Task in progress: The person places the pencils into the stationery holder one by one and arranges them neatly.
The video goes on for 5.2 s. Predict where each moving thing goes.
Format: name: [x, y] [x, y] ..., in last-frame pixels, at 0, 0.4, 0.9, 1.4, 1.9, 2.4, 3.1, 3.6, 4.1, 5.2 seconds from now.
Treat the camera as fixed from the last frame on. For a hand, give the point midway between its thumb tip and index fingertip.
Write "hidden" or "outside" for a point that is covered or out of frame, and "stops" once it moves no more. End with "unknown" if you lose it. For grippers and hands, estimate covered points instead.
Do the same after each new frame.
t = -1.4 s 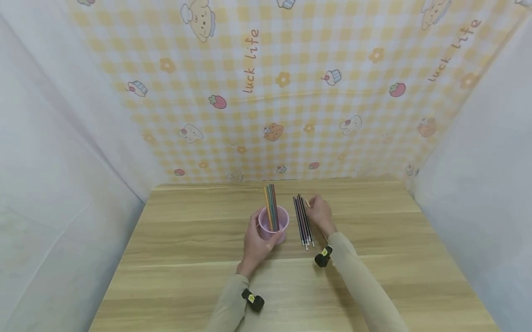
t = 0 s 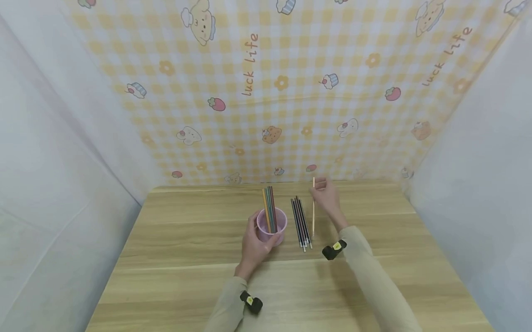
light orange pencil: [313, 208] [312, 202] [307, 191] [294, 189] [281, 199] [278, 207] [276, 212] stops
right hand: [311, 185] [309, 181] [306, 174] [294, 172] [279, 180] [276, 189] [277, 193] [290, 188] [297, 191] [303, 206]

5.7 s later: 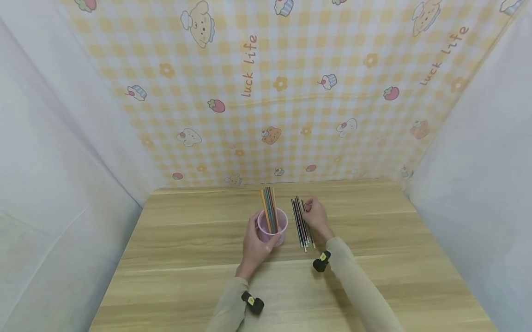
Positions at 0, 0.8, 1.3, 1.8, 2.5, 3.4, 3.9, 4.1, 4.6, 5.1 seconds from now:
black striped pencil: [308, 223] [314, 222] [313, 218] [310, 212] [306, 201] [297, 185] [285, 190] [280, 194] [276, 203] [274, 210]
right hand: [303, 210] [306, 211] [307, 204] [306, 197] [305, 186] [298, 174] [285, 178] [280, 181] [273, 189] [275, 193]

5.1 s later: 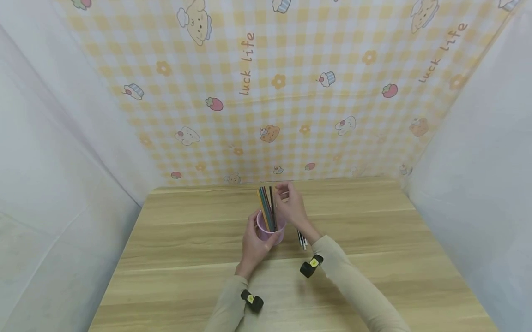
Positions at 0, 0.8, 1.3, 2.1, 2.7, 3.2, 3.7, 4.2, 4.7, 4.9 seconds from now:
black striped pencil: [302, 220] [302, 220] [302, 220] [302, 220] [304, 219] [308, 218] [308, 216] [307, 212] [302, 206] [300, 204]
right hand: [273, 192] [292, 187] [298, 192] [300, 203] [300, 208] [302, 211] [301, 207] [298, 200] [297, 195] [295, 193]

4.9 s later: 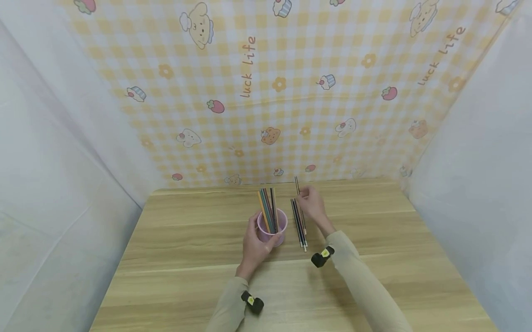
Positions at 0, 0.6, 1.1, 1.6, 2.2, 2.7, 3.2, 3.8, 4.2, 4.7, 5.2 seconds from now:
black striped pencil: [301, 206] [296, 199] [287, 189] [278, 195] [273, 204] [272, 210] stops
right hand: [296, 194] [292, 188] [285, 180] [276, 185] [269, 195] [271, 197] [284, 192] [298, 190] [298, 197] [298, 208] [298, 212]

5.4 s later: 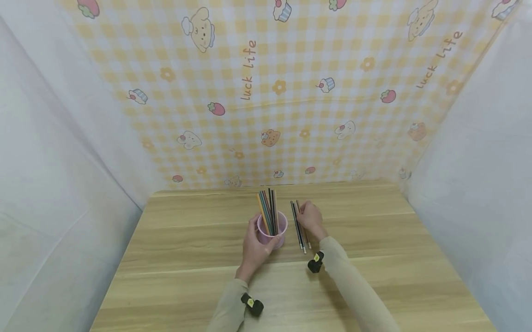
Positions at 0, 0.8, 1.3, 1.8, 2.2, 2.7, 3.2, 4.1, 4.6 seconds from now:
red and black striped pencil: [303, 224] [305, 219] [301, 215] [298, 199] [291, 191] [277, 197] [271, 205] [272, 211] [272, 211]
right hand: [298, 215] [298, 207] [295, 201] [296, 186] [289, 179] [275, 186] [268, 194] [276, 193] [288, 194]

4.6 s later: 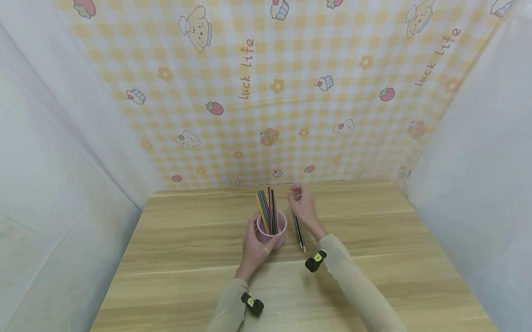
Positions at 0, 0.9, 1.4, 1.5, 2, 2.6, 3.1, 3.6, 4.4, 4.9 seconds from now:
dark green striped pencil: [299, 229] [299, 229] [299, 229] [299, 229] [302, 229] [308, 229] [306, 220] [294, 212] [272, 198] [265, 208]
right hand: [287, 193] [296, 206] [296, 211] [296, 212] [297, 216] [299, 215] [299, 202] [296, 192] [281, 181] [268, 192]

